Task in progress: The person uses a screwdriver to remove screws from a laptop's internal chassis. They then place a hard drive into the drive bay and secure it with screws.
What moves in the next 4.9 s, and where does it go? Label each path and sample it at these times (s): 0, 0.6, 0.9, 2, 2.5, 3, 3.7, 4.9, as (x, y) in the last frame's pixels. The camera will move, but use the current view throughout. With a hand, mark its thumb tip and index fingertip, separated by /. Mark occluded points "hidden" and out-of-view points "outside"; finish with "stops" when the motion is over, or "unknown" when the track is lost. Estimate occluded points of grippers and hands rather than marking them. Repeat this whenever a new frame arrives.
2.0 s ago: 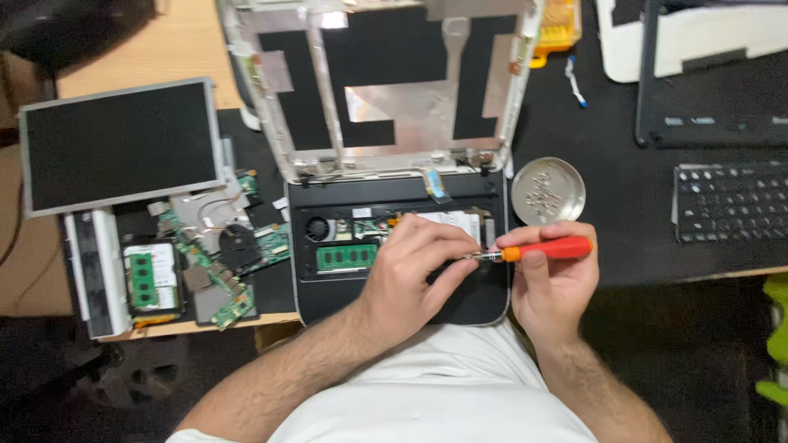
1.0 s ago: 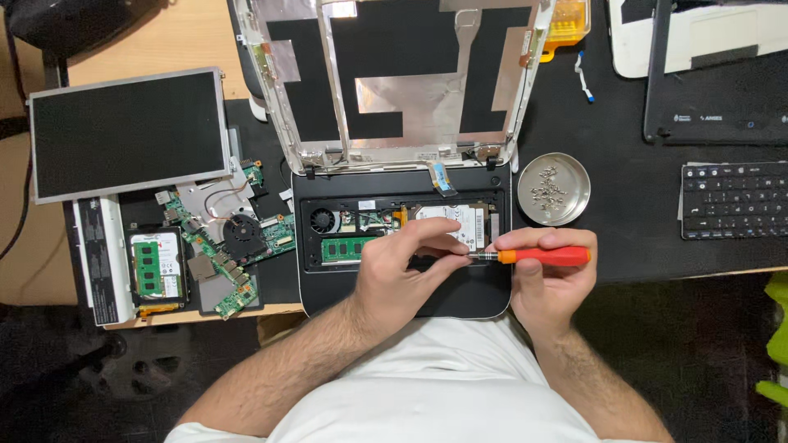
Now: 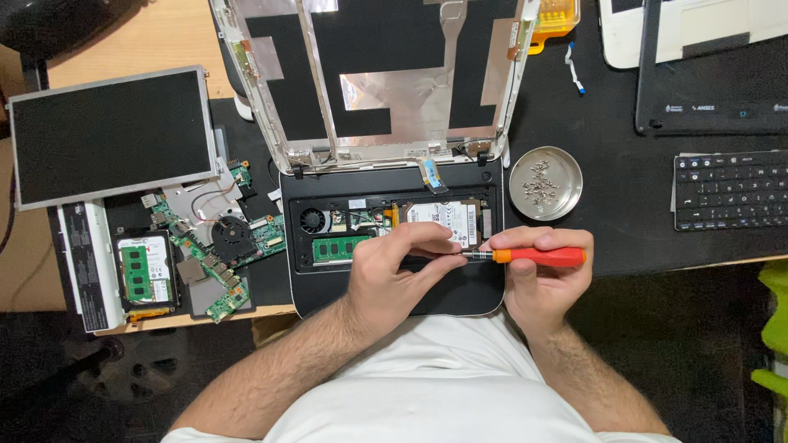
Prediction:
red and orange screwdriver: (531, 256) (554, 249) (559, 219) (544, 214) (546, 213) (542, 218) stops
left hand: (462, 256)/(451, 234) (468, 263)/(454, 238) (498, 283)/(478, 225) (492, 286)/(475, 214) (487, 278)/(477, 212) stops
right hand: (523, 264)/(546, 245) (546, 256)/(564, 237) (538, 213)/(568, 206) (516, 199)/(545, 204) (519, 196)/(544, 204) (510, 201)/(539, 207) stops

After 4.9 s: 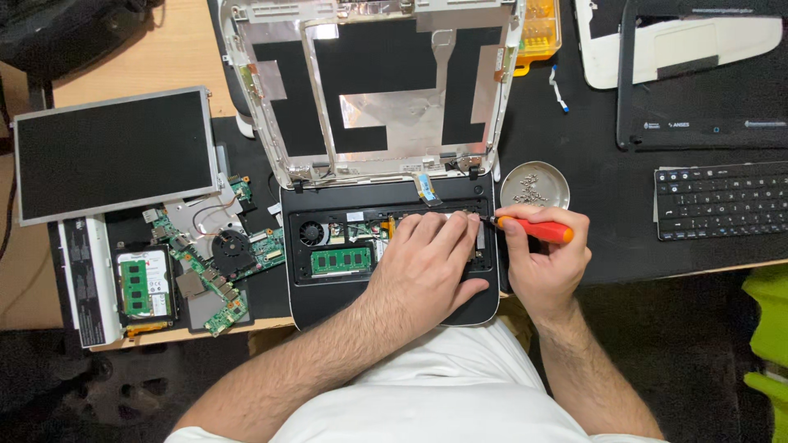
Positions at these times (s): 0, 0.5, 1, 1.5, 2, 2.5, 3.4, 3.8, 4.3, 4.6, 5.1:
red and orange screwdriver: (531, 228) (542, 235) (555, 204) (539, 211) (535, 214) (517, 214) (496, 201) (497, 206) (498, 203) (496, 203) (502, 197)
round metal dish of screws: (534, 194) (534, 194) (538, 169) stops
right hand: (504, 211)/(529, 218) (513, 221)/(540, 223) (536, 195)/(558, 195) (519, 200)/(543, 199) (510, 200)/(537, 202) (491, 205)/(513, 204) (481, 201)/(501, 185) (477, 212)/(504, 190) (486, 203)/(503, 190) (482, 206)/(502, 192) (485, 201)/(517, 184)

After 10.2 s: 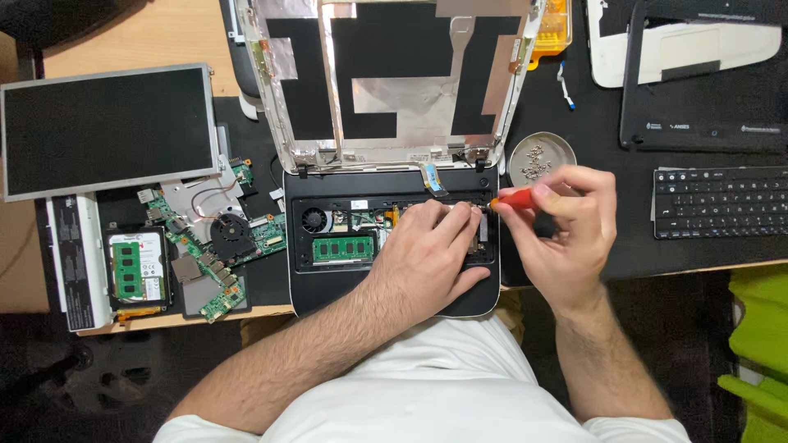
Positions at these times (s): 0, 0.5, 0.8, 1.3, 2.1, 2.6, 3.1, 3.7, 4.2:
red and orange screwdriver: (515, 199) (519, 197) (513, 199) (517, 199) (517, 200) (503, 203) (498, 201) (495, 203) (561, 217)
right hand: (507, 197)/(538, 184) (503, 193)/(545, 187) (499, 197)/(533, 191) (500, 194)/(539, 188) (500, 195)/(539, 191) (497, 206)/(513, 199) (524, 208)/(527, 212) (526, 214)/(522, 218) (537, 225)/(547, 214)

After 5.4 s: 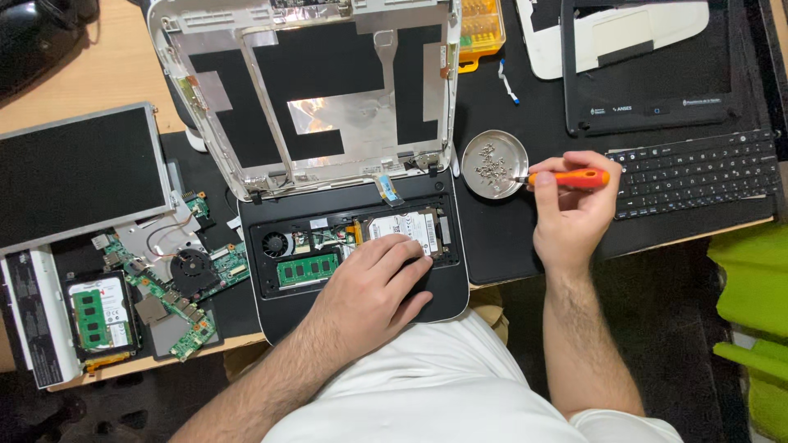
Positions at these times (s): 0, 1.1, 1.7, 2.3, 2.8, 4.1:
red and orange screwdriver: (564, 180) (539, 181) (560, 175) (565, 184) (489, 230) (485, 242)
left hand: (429, 290)/(427, 263) (428, 289)/(428, 261) (427, 290)/(428, 261) (430, 287)/(426, 259) (418, 249)/(421, 245) (419, 252)/(415, 252)
right hand: (543, 168)/(570, 157) (512, 171)/(548, 171) (536, 163)/(575, 166) (553, 174)/(587, 171) (472, 227)/(507, 208) (461, 247)/(504, 220)

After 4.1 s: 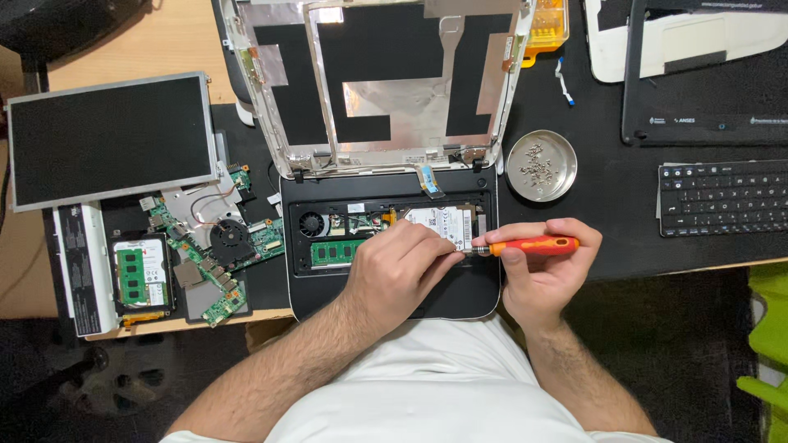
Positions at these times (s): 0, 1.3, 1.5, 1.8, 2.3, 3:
left hand: (456, 249)/(452, 249) (475, 282)/(469, 249) stops
right hand: (502, 249)/(550, 226) (513, 245)/(557, 221) (515, 244)/(559, 221) (509, 244)/(551, 222) (498, 245)/(538, 225) (489, 243)/(518, 222)

